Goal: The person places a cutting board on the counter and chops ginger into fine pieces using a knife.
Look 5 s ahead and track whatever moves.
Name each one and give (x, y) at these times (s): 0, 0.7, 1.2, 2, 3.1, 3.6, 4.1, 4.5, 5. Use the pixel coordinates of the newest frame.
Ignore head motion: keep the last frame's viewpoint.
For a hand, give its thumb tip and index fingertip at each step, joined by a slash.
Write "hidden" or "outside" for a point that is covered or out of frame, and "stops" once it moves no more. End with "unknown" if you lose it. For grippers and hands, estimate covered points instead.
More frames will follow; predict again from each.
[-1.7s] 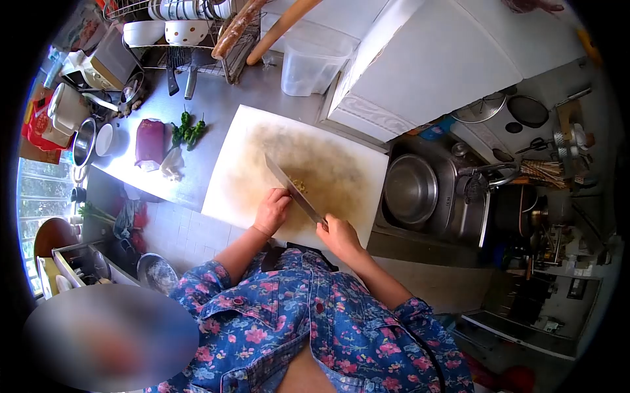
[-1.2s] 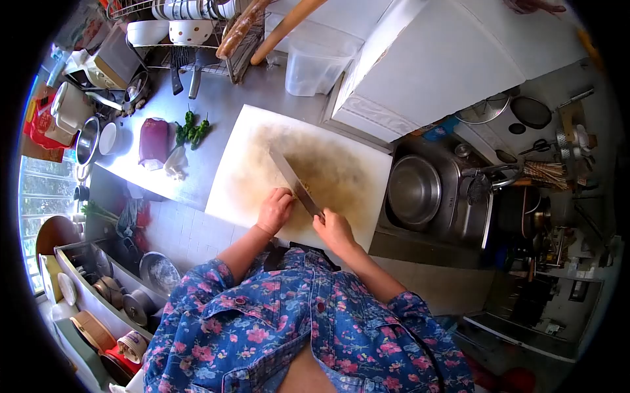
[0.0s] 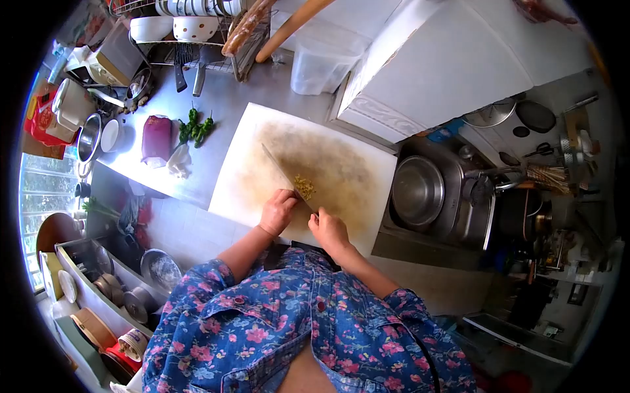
large steel kitchen knife: (290, 184) (296, 184) (289, 179) (301, 183) (298, 188) (298, 197) (297, 200) (286, 190) (291, 195)
right hand: (311, 217)/(319, 220) (313, 217)/(322, 220) (308, 213)/(315, 217) (318, 219)/(327, 223) (318, 220)/(326, 224) (319, 230)/(326, 232) (317, 234)/(325, 236) (307, 223)/(316, 226) (313, 227)/(321, 231)

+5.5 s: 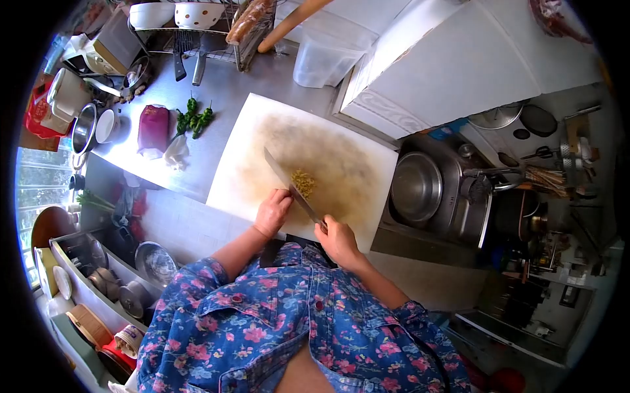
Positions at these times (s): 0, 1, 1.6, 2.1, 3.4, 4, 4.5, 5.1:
large steel kitchen knife: (294, 191) (284, 179) (282, 182) (279, 180) (281, 190) (280, 191) (280, 191) (287, 190)
left hand: (288, 205)/(292, 200) (285, 205)/(288, 201) (281, 210)/(287, 203) (279, 208)/(285, 202) (274, 209)/(282, 202) (270, 202)/(270, 196) (272, 203)/(271, 200) (275, 201)/(274, 196)
right hand: (317, 225)/(325, 228) (305, 214)/(312, 218) (303, 218)/(311, 221) (301, 216)/(309, 219) (305, 224)/(313, 226) (304, 224)/(312, 226) (306, 223)/(313, 226) (311, 226)/(318, 229)

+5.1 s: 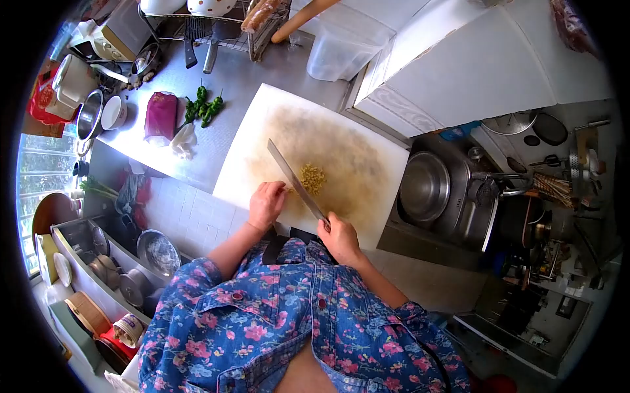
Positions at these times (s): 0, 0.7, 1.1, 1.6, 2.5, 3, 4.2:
large steel kitchen knife: (297, 184) (295, 183) (296, 185) (310, 180) (301, 184) (309, 183) (326, 175)
right hand: (319, 221)/(326, 225) (318, 219)/(327, 223) (320, 219)/(328, 223) (330, 215)/(337, 218) (326, 218)/(333, 221) (333, 218)/(340, 221) (347, 213)/(353, 216)

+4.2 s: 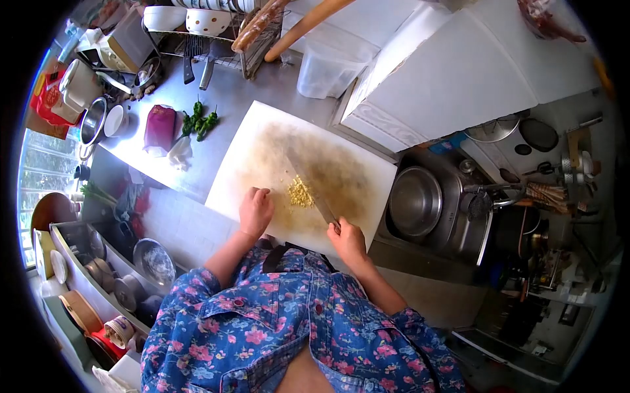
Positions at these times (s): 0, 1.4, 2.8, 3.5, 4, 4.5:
left hand: (269, 201)/(268, 193) (291, 188)/(295, 182) (273, 204)/(273, 201) stops

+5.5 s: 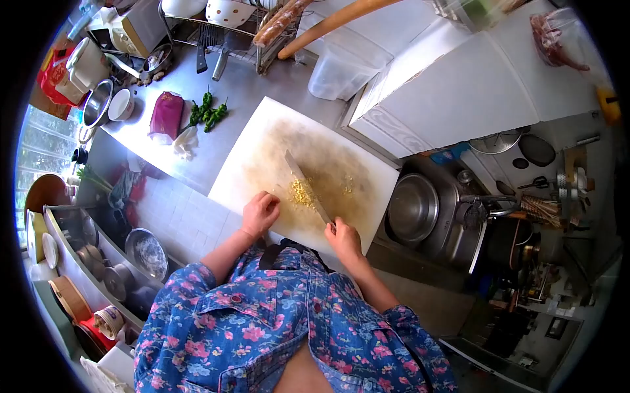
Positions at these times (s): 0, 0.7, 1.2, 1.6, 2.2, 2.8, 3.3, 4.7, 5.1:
large steel kitchen knife: (309, 190) (303, 193) (313, 189) (314, 188) (305, 189) (320, 193) (368, 200) (329, 200) (315, 206)
left hand: (277, 206)/(276, 203) (274, 204)/(274, 199) (289, 209)/(293, 198) (279, 216)/(282, 210) (274, 216)/(278, 211) (279, 218)/(282, 213) (289, 223)/(294, 217) (269, 203)/(276, 195) (259, 204)/(266, 197)
right hand: (328, 225)/(336, 229) (325, 228)/(331, 231) (329, 227)/(335, 232) (322, 230)/(329, 235) (309, 231)/(317, 237) (314, 235)/(320, 240) (355, 233)/(358, 241) (311, 233)/(315, 241) (290, 236)/(293, 245)

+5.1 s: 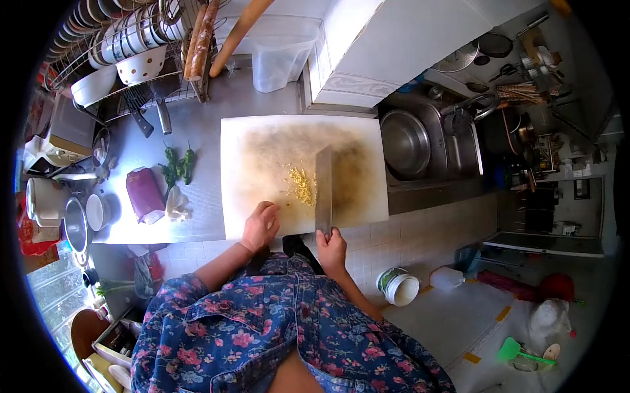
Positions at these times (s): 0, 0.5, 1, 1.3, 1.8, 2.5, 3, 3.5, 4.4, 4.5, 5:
large steel kitchen knife: (324, 192) (307, 180) (300, 184) (303, 183) (294, 186) (304, 180) (309, 177) (297, 185) (304, 179) (305, 177) (306, 175)
left hand: (275, 219)/(277, 209) (281, 226)/(285, 220) (282, 226)/(286, 219) (286, 211)/(292, 204) (276, 225)/(281, 219) (277, 223)/(282, 218) (281, 224)/(286, 218) (282, 224)/(287, 218) (287, 220)/(292, 214) (288, 220)/(293, 214) (316, 227)/(307, 191)
right hand: (318, 230)/(325, 236) (312, 223)/(319, 225) (310, 225)/(318, 228) (313, 223)/(321, 225) (308, 226)/(317, 229) (318, 220)/(325, 223) (322, 217)/(328, 220) (315, 223)/(322, 226) (320, 216)/(327, 219) (320, 215)/(327, 219) (318, 213)/(322, 217)

